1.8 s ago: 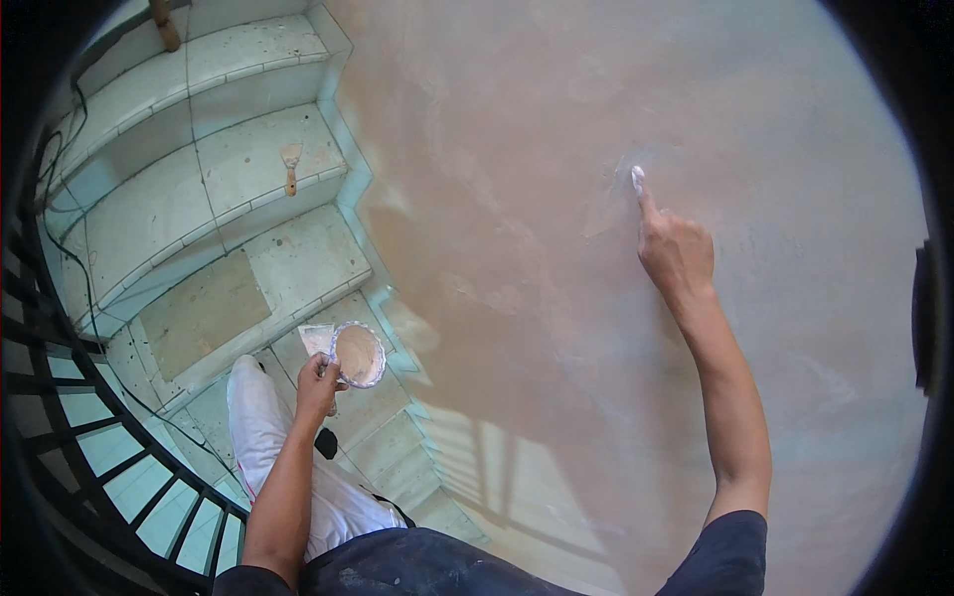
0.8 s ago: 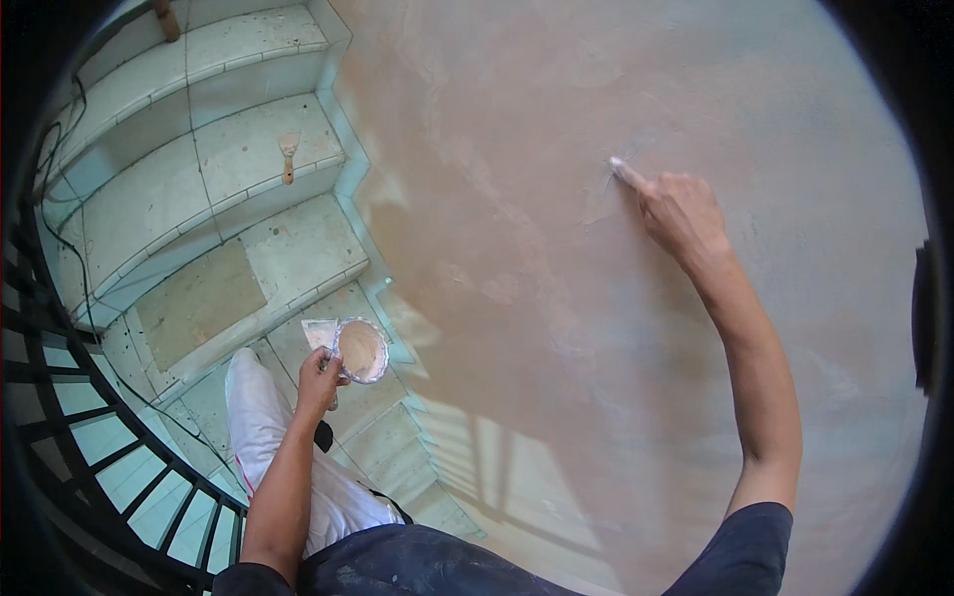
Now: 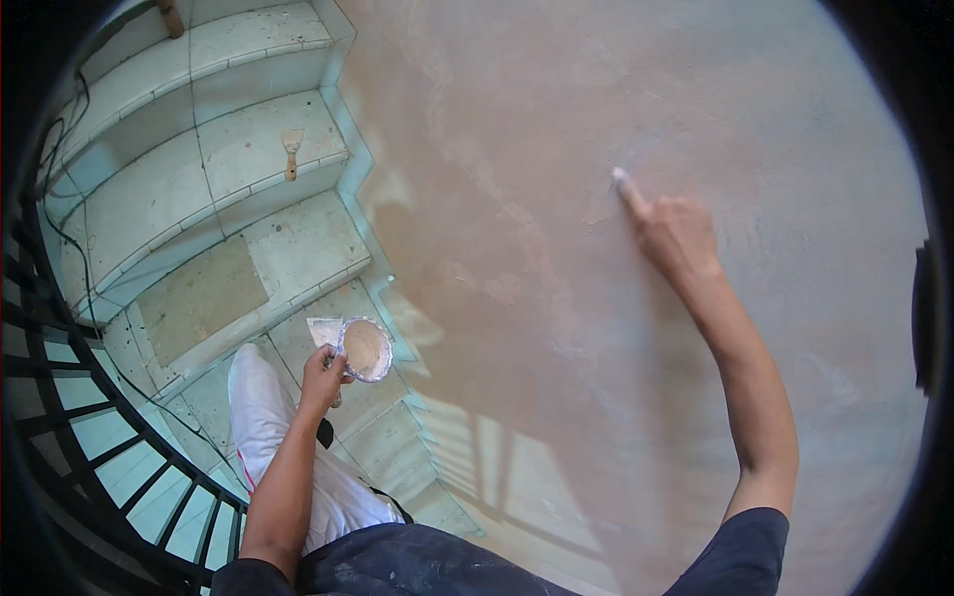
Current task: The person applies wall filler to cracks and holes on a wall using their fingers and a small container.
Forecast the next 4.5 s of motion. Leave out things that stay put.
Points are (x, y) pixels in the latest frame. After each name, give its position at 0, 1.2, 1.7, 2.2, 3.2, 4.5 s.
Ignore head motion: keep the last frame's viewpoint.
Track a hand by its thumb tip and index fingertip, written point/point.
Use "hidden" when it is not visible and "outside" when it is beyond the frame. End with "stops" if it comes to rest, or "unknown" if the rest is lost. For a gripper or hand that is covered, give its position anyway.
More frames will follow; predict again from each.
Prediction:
small cup of wall filler: (365, 349) (367, 347) (367, 357) (424, 395) (413, 338) (380, 168)
wide putty knife with white-coated blade: (325, 332) (326, 331) (329, 337) (390, 368) (363, 298) (351, 84)
left hand: (342, 353)/(345, 360) (345, 352)/(347, 359) (345, 364)/(344, 367) (398, 407)/(394, 410) (372, 340)/(370, 349) (331, 126)/(317, 142)
right hand: (659, 206)/(638, 173) (589, 275)/(574, 233) (510, 330)/(508, 300) (413, 412)/(403, 396) (672, 290)/(693, 259) (631, 265)/(690, 237)

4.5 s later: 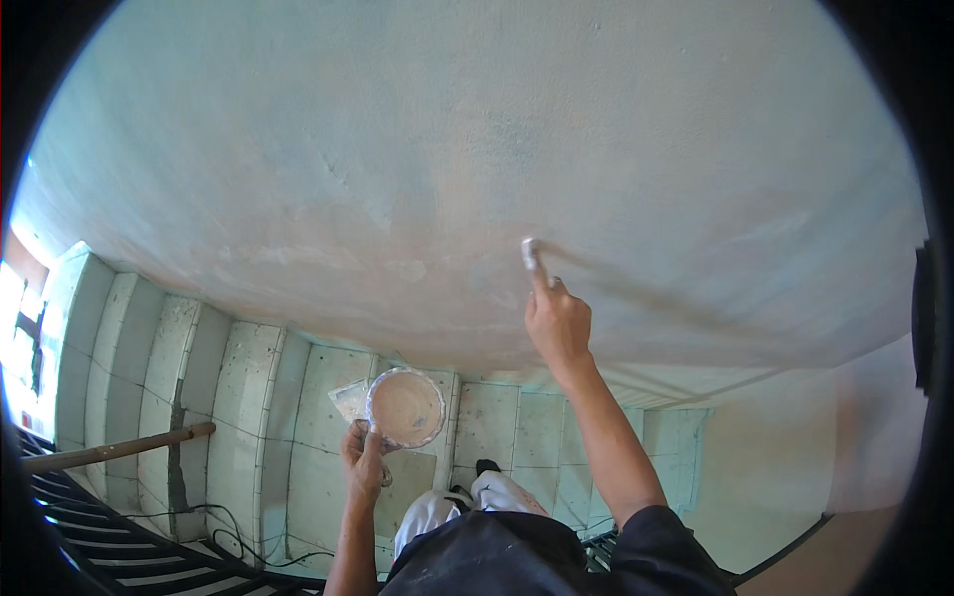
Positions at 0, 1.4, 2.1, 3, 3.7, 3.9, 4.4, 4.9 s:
small cup of wall filler: (405, 408) (433, 418) (430, 422) (369, 422) (345, 434) (352, 433) (354, 440) (354, 442)
wide putty knife with white-coated blade: (352, 402) (391, 409) (383, 423) (326, 418) (309, 431) (314, 430) (316, 438) (317, 439)
left hand: (373, 424)/(377, 432) (412, 443)/(408, 441) (401, 441)/(403, 444) (344, 438)/(349, 440) (322, 444)/(327, 447) (327, 444)/(333, 448) (330, 452)/(334, 455) (331, 453)/(334, 457)
right hand: (538, 293)/(541, 242) (429, 443)/(428, 436) (440, 440)/(423, 432) (479, 360)/(490, 325) (483, 303)/(502, 266) (515, 282)/(543, 250) (502, 295)/(515, 258) (495, 308)/(497, 268)

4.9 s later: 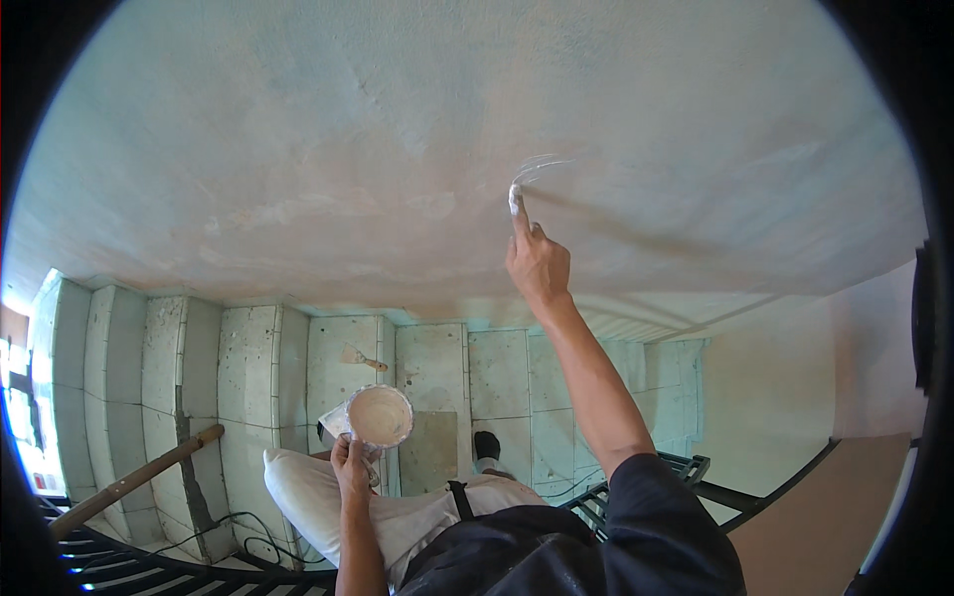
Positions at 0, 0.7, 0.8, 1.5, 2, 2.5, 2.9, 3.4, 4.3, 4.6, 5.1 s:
right hand: (527, 239)/(526, 192) (544, 227)/(537, 184) (530, 242)/(516, 201) (544, 236)/(542, 187) (538, 237)/(546, 187) (561, 216)/(564, 166) (553, 211)/(536, 165) (571, 232)/(581, 186) (613, 190)/(601, 134) (633, 198)/(627, 140) (610, 213)/(600, 161)

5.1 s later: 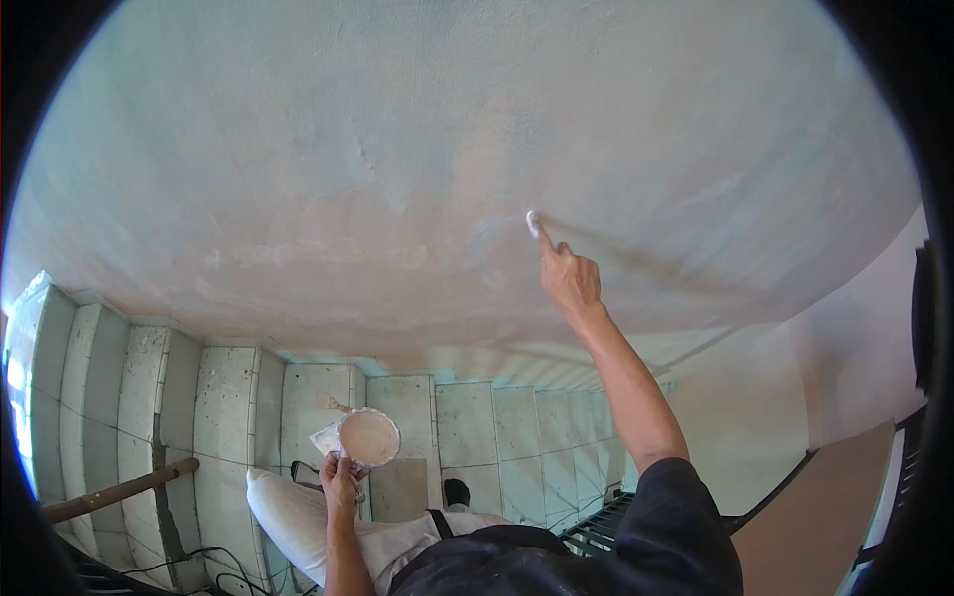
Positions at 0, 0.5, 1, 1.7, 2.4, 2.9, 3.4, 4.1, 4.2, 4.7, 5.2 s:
small cup of wall filler: (368, 438) (369, 436) (370, 438) (376, 434) (372, 437) (375, 437) (374, 434) (401, 433) (409, 431) (452, 409) (437, 415)
wide putty knife with white-coated blade: (326, 441) (328, 439) (328, 441) (333, 436) (329, 440) (332, 438) (326, 433) (341, 432) (350, 430) (398, 405) (390, 419)
left hand: (346, 453)/(350, 460) (347, 453)/(352, 455) (347, 451)/(351, 455) (352, 449)/(357, 453) (350, 451)/(354, 457) (350, 450)/(356, 454) (345, 452)/(349, 456) (369, 456)/(371, 463) (376, 455)/(377, 465) (413, 442)/(415, 450) (396, 452)/(397, 460)
right hand: (556, 256)/(546, 213) (554, 262)/(551, 213) (555, 252)/(572, 200) (571, 255)/(569, 203) (558, 244)/(536, 198) (560, 226)/(543, 173) (547, 290)/(517, 250) (431, 498)/(415, 452) (429, 496)/(410, 450) (461, 479)/(439, 458) (440, 487)/(429, 470)

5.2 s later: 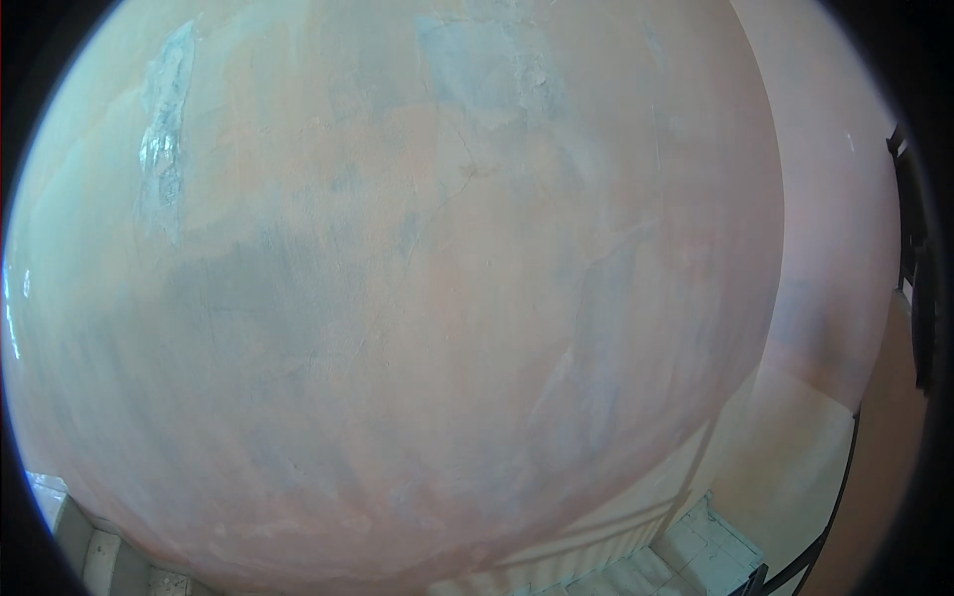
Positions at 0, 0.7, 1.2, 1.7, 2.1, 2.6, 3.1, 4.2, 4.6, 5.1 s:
right hand: outside outside outside outside (356, 572)/(344, 559) (290, 496)/(267, 479) (296, 499)/(271, 489) (312, 526)/(288, 507) (306, 515)/(282, 490) (299, 500)/(280, 472)

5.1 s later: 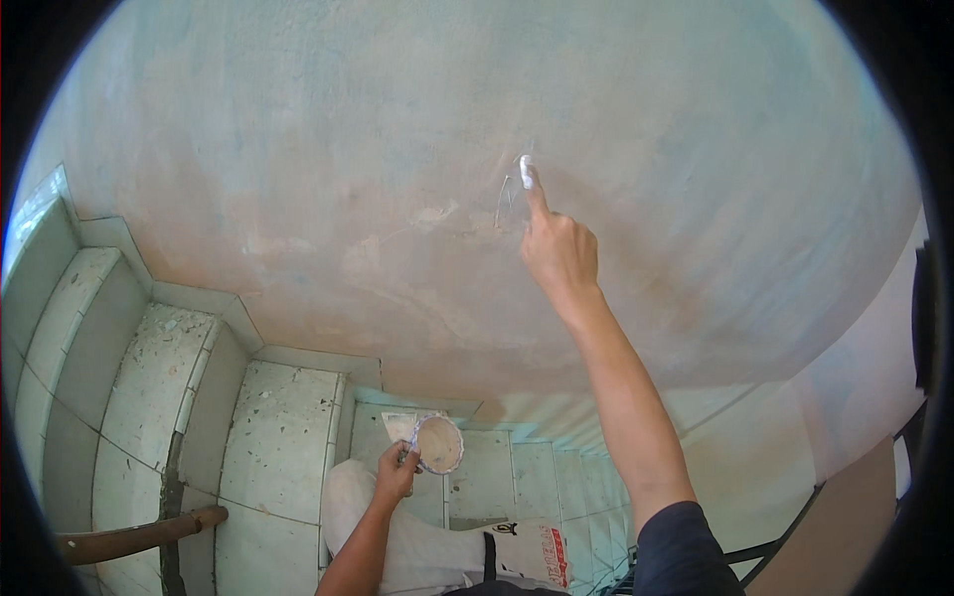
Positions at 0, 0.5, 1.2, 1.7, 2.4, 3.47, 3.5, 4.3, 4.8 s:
small cup of wall filler: (438, 444) (427, 419) (429, 427) (424, 447) (430, 449) stops
wide putty knife with white-coated blade: (400, 428) (371, 407) (373, 417) (378, 438) (387, 435) stops
left hand: (416, 451)/(417, 457) (393, 438)/(399, 444) (393, 454)/(393, 459) (394, 461)/(399, 467) (402, 458)/(406, 465) stops
right hand: (544, 235)/(539, 183) (487, 458)/(468, 414) (412, 454)/(390, 443) (497, 376)/(474, 349) (523, 276)/(528, 223) (528, 260)/(522, 219) (528, 252)/(523, 209) (533, 269)/(514, 231) (545, 250)/(522, 211)

